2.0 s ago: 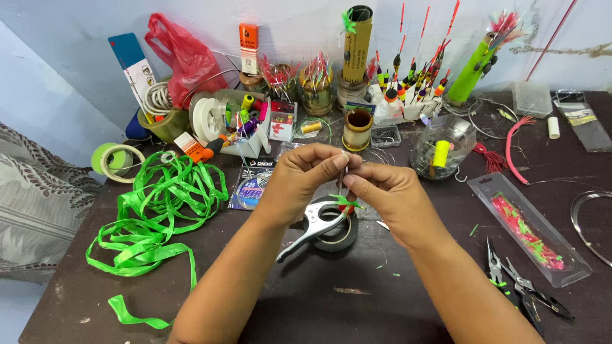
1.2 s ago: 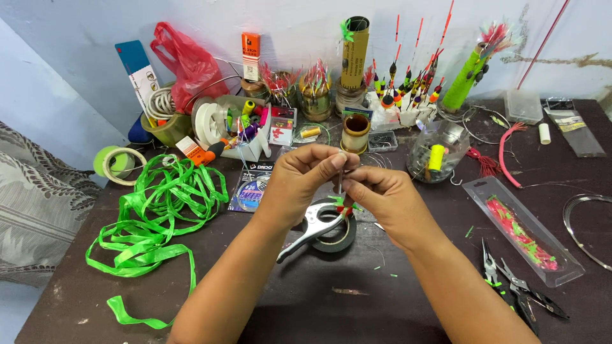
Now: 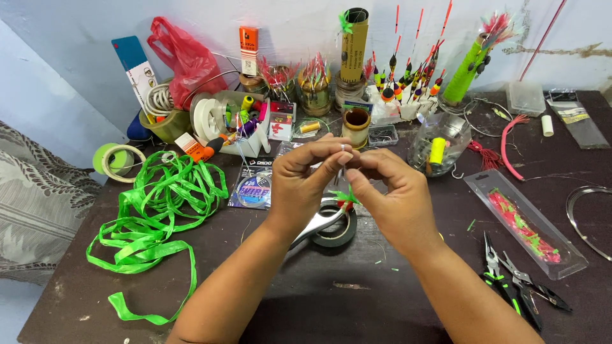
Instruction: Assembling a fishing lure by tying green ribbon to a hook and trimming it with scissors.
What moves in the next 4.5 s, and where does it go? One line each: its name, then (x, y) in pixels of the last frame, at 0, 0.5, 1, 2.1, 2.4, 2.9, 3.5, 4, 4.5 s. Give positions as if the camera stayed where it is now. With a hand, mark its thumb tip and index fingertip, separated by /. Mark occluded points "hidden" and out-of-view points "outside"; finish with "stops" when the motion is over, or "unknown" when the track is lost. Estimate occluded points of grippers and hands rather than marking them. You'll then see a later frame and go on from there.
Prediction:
small silver foil strip: (341, 161) (351, 154) (346, 154) (349, 149) (348, 149) (348, 158) (358, 174) stops
left hand: (350, 156)/(348, 148) (360, 162)/(358, 153) (346, 150)/(350, 145) (357, 156)/(358, 142) (357, 156)/(357, 142) (353, 159)/(335, 147) (353, 175)/(359, 146) (356, 179)/(363, 147) (356, 178)/(363, 150)
right hand: (349, 171)/(345, 162) (344, 173)/(341, 170) (344, 173)/(340, 172) (344, 172)/(343, 174) (344, 171)/(341, 170) (341, 174)/(337, 170) (365, 181)/(357, 166) (362, 183)/(358, 176) (364, 181)/(359, 175)

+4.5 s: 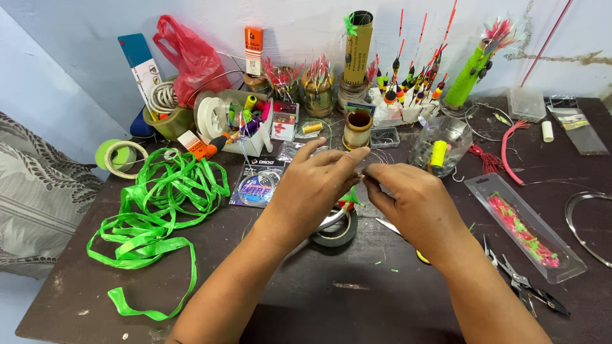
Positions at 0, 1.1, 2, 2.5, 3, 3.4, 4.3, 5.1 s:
silver spring clamp with red tips: (331, 219) (331, 219) (331, 219) (331, 219) (331, 219) (331, 219) (337, 217) (335, 239)
hook with green ribbon tuft and wire leader: (350, 197) (350, 197) (350, 197) (350, 197) (350, 197) (350, 197) (344, 197) (340, 222)
black tape roll: (334, 226) (334, 226) (334, 226) (334, 226) (334, 226) (334, 226) (334, 226) (323, 212)
left hand: (358, 178)/(366, 150) (359, 181)/(365, 157) (358, 181)/(367, 153) (357, 181)/(369, 150) (360, 184)/(371, 153) (328, 184)/(326, 135) (345, 220)/(331, 199) (369, 240)/(349, 214)
right hand: (366, 181)/(361, 175) (370, 182)/(371, 183) (370, 184)/(363, 172) (372, 184)/(367, 183) (373, 182)/(372, 182) (403, 161)/(402, 162) (432, 149)/(428, 147) (375, 211)/(373, 211)

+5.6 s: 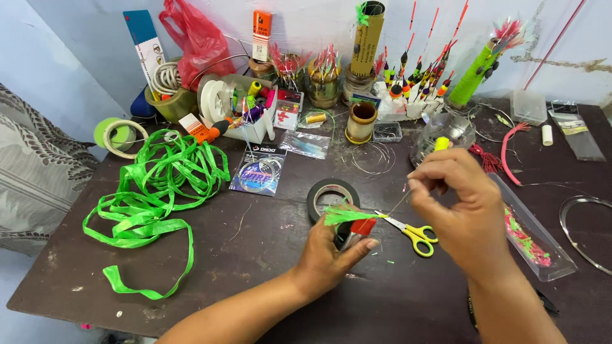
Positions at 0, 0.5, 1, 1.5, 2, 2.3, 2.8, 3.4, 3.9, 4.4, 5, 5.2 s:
silver spring clamp with red tips: (350, 231) (353, 212) (341, 213) (340, 215) (337, 217) (336, 220) (337, 224) (338, 227) (336, 224) (337, 223) (339, 230) (339, 230)
hook with green ribbon tuft and wire leader: (350, 216) (355, 198) (341, 197) (337, 200) (334, 201) (333, 202) (336, 203) (340, 202) (339, 197) (339, 198) (346, 201) (347, 199)
left hand: (374, 241)/(363, 215) (376, 223)/(363, 197) (364, 221)/(349, 199) (362, 222)/(346, 201) (359, 224)/(343, 200) (358, 225)/(348, 202) (357, 233)/(353, 207) (358, 233)/(350, 207) (351, 233)/(347, 199) (348, 232)/(347, 199) (346, 233)/(320, 175) (349, 227)/(319, 171)
right hand: (412, 182)/(412, 185) (415, 172)/(414, 177) (371, 194)/(371, 195) (371, 200)/(370, 198) (366, 203)/(367, 202) (366, 206)/(365, 208) (368, 209)/(368, 209) (373, 208)/(373, 210) (368, 203)/(368, 206) (370, 204)/(370, 205) (372, 200)/(372, 200) (372, 198)/(371, 198)

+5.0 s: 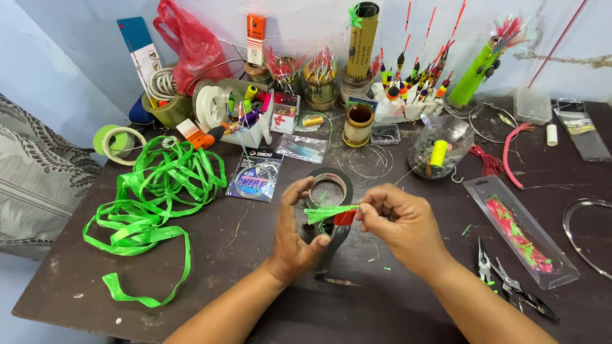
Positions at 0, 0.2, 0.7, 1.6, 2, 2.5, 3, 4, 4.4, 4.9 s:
hook with green ribbon tuft and wire leader: (328, 212) (328, 210) (327, 208) (318, 204) (319, 209) stops
finished green frayed lure: (355, 17) (355, 17) (355, 17) (348, 1) outside outside outside outside outside (356, 2)
left hand: (330, 243)/(306, 182) (334, 236)/(305, 179) (309, 236)/(311, 181) (349, 19)/(345, 22) (360, 15)/(356, 23) (342, 3)/(342, 6) (337, 5)/(345, 2) (342, 14)/(342, 12) (347, 13)/(346, 8) (347, 24)/(347, 20)

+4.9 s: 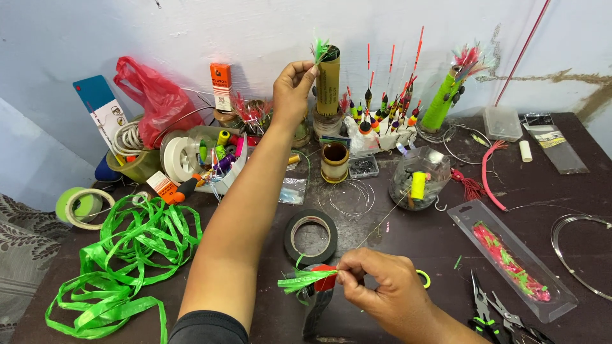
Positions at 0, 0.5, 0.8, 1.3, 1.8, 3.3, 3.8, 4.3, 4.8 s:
hook with green ribbon tuft and wire leader: (305, 279) (305, 280) (307, 277) (306, 277) (316, 281) (325, 276) (331, 276) stops
finished green frayed lure: (319, 52) (323, 59) (320, 64) stops
left hand: (314, 70)/(314, 66) (317, 77)/(317, 74) (305, 77)/(303, 72) (335, 280)/(335, 248) (338, 280)/(339, 268) (329, 280)/(331, 273) stops
right hand: (340, 274)/(341, 277) (341, 272)/(340, 277) (344, 272)/(342, 272) (344, 273)/(347, 277) (342, 274)/(343, 280) (347, 278)/(342, 264) (347, 277)/(343, 270) (354, 277)/(350, 272) (353, 276)/(344, 262)

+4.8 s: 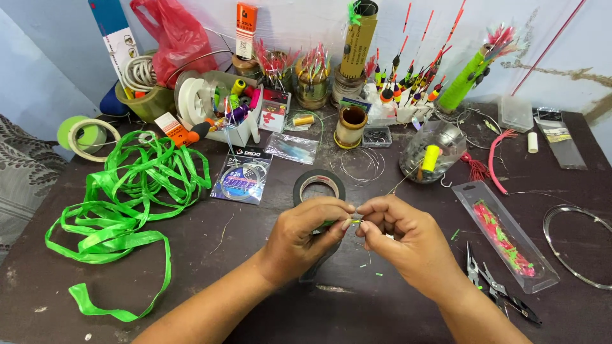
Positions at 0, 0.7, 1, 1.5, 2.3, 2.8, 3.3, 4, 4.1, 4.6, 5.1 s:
hook with green ribbon tuft and wire leader: (346, 223) (352, 225) (356, 225) (356, 224) (354, 226) (326, 227) (326, 226) (331, 229) stops
left hand: (345, 224)/(349, 221) (345, 226)/(349, 221) (346, 228)/(350, 222) (344, 228)/(352, 222) (348, 228)/(350, 221) (347, 241)/(340, 207) (358, 233)/(356, 200) (357, 231)/(359, 221) (359, 232)/(359, 217) (358, 228)/(358, 224) (355, 227)/(357, 224)
right hand: (363, 228)/(356, 214) (366, 230)/(357, 223) (365, 232)/(357, 220) (365, 233)/(358, 226) (359, 230)/(360, 230) stops

